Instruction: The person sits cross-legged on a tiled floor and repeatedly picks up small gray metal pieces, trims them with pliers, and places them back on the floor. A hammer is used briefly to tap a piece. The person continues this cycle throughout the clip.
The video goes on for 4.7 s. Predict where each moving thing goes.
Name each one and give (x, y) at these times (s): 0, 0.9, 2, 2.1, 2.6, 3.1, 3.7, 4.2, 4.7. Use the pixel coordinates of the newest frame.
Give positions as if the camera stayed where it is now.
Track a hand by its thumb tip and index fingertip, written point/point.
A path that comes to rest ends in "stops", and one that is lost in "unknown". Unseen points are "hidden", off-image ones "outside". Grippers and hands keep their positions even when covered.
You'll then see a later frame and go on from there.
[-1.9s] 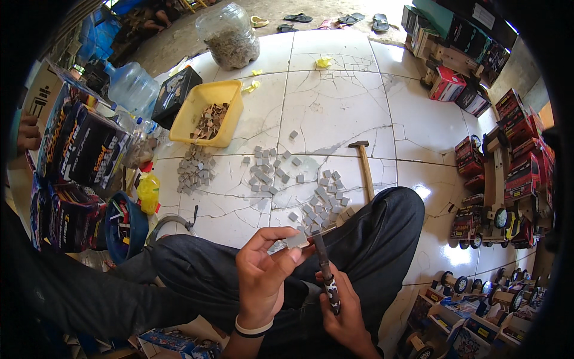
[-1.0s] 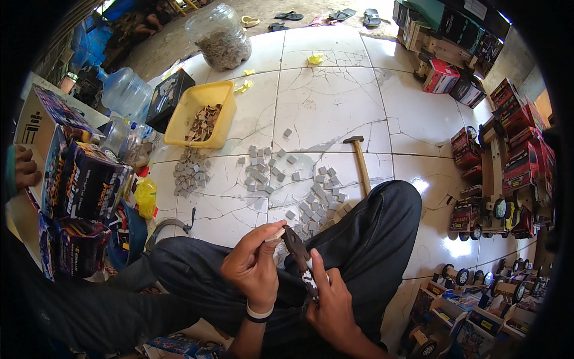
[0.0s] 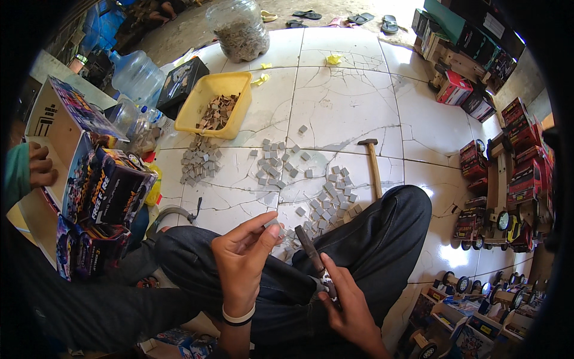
pliers with worn white handles: (317, 266) (309, 292) (287, 284) (296, 278) (300, 277) (298, 280) (286, 281) (312, 257) (360, 248)
small gray square piece: (274, 228) (269, 255) (242, 241) (242, 229) (269, 248) (265, 251) (260, 255) (276, 228) hidden
left hand: (275, 228)/(273, 212) (281, 263)/(292, 248) (235, 242)/(251, 239) (237, 234)/(250, 231) (260, 256)/(271, 245) (253, 257)/(267, 247) (251, 261)/(258, 245) (275, 231)/(283, 225) (279, 184)/(276, 177)
right hand: (321, 295)/(324, 255) (320, 329)/(298, 289) (302, 316)/(292, 270) (294, 313)/(294, 266) (301, 314)/(290, 279) (300, 316)/(288, 283) (279, 310)/(279, 321) (298, 286)/(291, 281) (348, 263)/(343, 245)

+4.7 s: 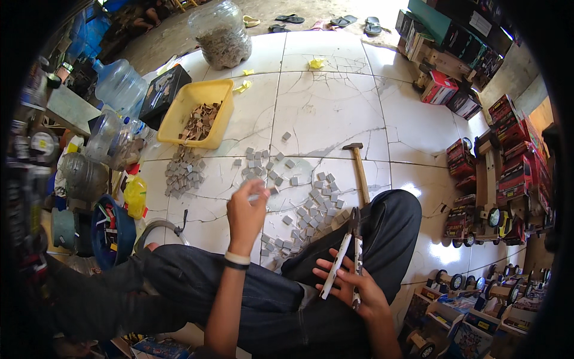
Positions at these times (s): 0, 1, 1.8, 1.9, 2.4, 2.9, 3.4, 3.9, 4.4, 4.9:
pliers with worn white handles: (350, 254) (334, 258) (316, 279) (316, 279) (300, 273) (312, 268) (303, 278) (310, 282) (288, 293) (284, 305)
small gray square piece: hidden (269, 229) (276, 245) (276, 246) (268, 242) (248, 234) (249, 240) (255, 244) (233, 256) (234, 264)
left hand: (264, 194)/(261, 187) (273, 234)/(277, 221) (278, 248)/(281, 238) (278, 248)/(281, 237) (273, 240)/(268, 230) (252, 236)/(254, 232) (252, 243)/(258, 242) (244, 252)/(272, 237) (228, 270)/(257, 249) (234, 281)/(255, 260)
right hand: (338, 270)/(332, 252) (321, 292)/(321, 266) (318, 309)/(316, 277) (317, 308)/(316, 277) (308, 306)/(303, 263) (313, 295)/(312, 253) (307, 303)/(301, 262) (306, 310)/(300, 280) (290, 319)/(286, 302) (293, 331)/(285, 316)

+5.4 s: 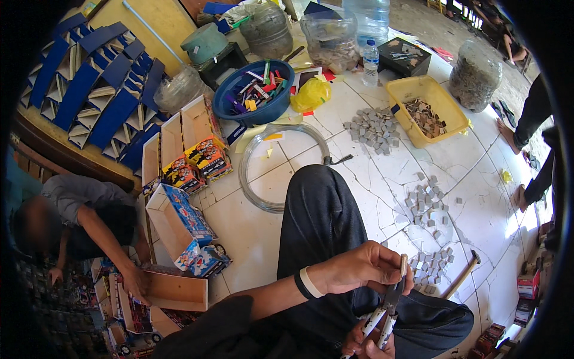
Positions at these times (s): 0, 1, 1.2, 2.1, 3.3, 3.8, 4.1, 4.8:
pliers with worn white handles: (384, 319) (385, 293) (386, 291) (372, 299) (402, 323) stops
small gray square piece: (404, 265) (396, 239) (396, 250) (391, 261) hidden hidden hidden hidden
left hand: (398, 281)/(408, 279) (396, 239)/(397, 240) (397, 250)/(394, 251) (393, 265)/(389, 262) (425, 224)/(425, 227) (372, 249)/(389, 251) (372, 264)/(401, 284) (363, 266)/(397, 279)
right hand: (369, 343)/(364, 328) (363, 317)/(383, 285) (368, 317)/(374, 286) (350, 313)/(327, 313) (398, 332)/(388, 305) (398, 329)/(390, 311) stops

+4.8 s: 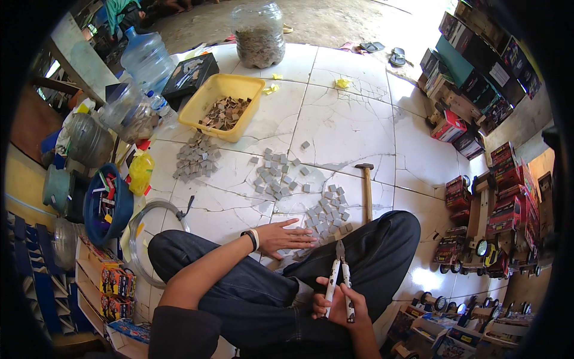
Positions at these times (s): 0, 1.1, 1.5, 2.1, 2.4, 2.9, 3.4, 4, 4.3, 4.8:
pliers with worn white handles: (341, 276) (340, 275) (340, 275) (338, 274) (338, 275) (337, 276) (335, 281) (326, 289) stops
pile of gray square pieces: (326, 215) (328, 207) (325, 209) (323, 210) (322, 210) (320, 211) (319, 210) (317, 213) (316, 208) (316, 214)
left hand: (279, 261)/(313, 246) (303, 242)/(323, 235) (266, 257)/(303, 240) (297, 256)/(319, 252) (295, 257)/(317, 250) (313, 255)/(325, 253) (305, 259)/(327, 249) (312, 258)/(329, 256) (314, 248)/(335, 239) (309, 269)/(322, 268)
right hand: (343, 283)/(318, 280) (344, 283)/(316, 280) (343, 283)/(316, 280) (342, 284)/(314, 280) (341, 285)/(315, 281) (338, 288)/(312, 284) (336, 294)/(310, 290) (317, 309)/(298, 299) (329, 299)/(302, 294) (328, 304)/(303, 297)

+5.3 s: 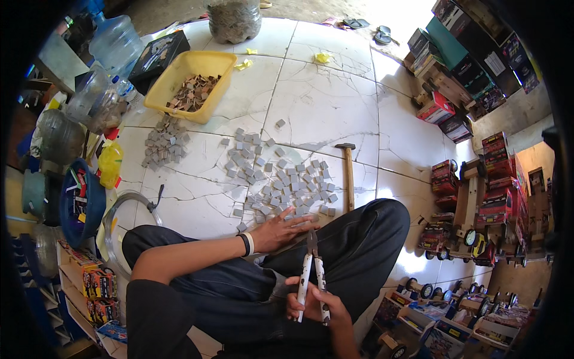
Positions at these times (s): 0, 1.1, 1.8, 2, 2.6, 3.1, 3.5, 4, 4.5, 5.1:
left hand: (292, 236)/(310, 229) (252, 165)/(250, 160) (251, 170)/(249, 172) (244, 162)/(243, 164) (241, 166)/(239, 167) (256, 165)/(254, 168) (248, 156)/(246, 159) (265, 153)/(263, 155) (271, 134)/(268, 136) (227, 139)/(226, 139)
right hand: (316, 288)/(287, 282) (318, 280)/(289, 277) (315, 278)/(289, 277) stops

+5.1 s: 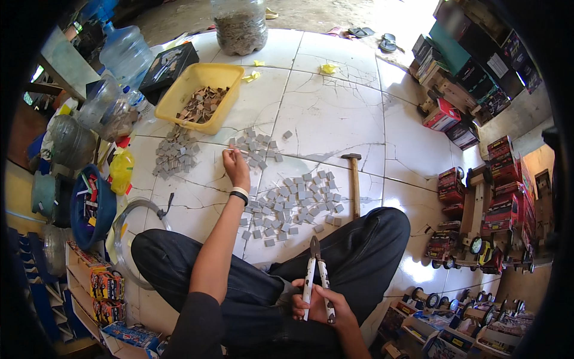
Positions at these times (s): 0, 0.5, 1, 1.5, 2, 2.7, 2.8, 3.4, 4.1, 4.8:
pliers with worn white handles: (316, 274) (319, 221) (281, 227) (279, 229) (290, 227) (294, 233) (294, 233) (279, 215) (265, 228) (247, 238)
small gray square piece: (232, 144) (245, 175) (247, 191) (249, 193) (250, 202) (250, 212) (250, 213) (235, 192) hidden hidden
left hand: (236, 150)/(235, 150) (247, 176)/(249, 168) (252, 194)/(251, 186) (255, 196)/(255, 187) (257, 210)/(257, 196) (257, 221)/(259, 207) (257, 220)/(258, 207) (244, 198)/(246, 183) (226, 177)/(226, 177) (227, 175)/(226, 174)
right hand: (319, 285)/(295, 284) (293, 262)/(297, 226) (282, 252)/(287, 222) (280, 255)/(283, 221) (310, 249)/(292, 216) (314, 257)/(293, 224) (314, 257)/(293, 224) (305, 242)/(283, 205) (294, 247)/(264, 224) (247, 248)/(230, 236)

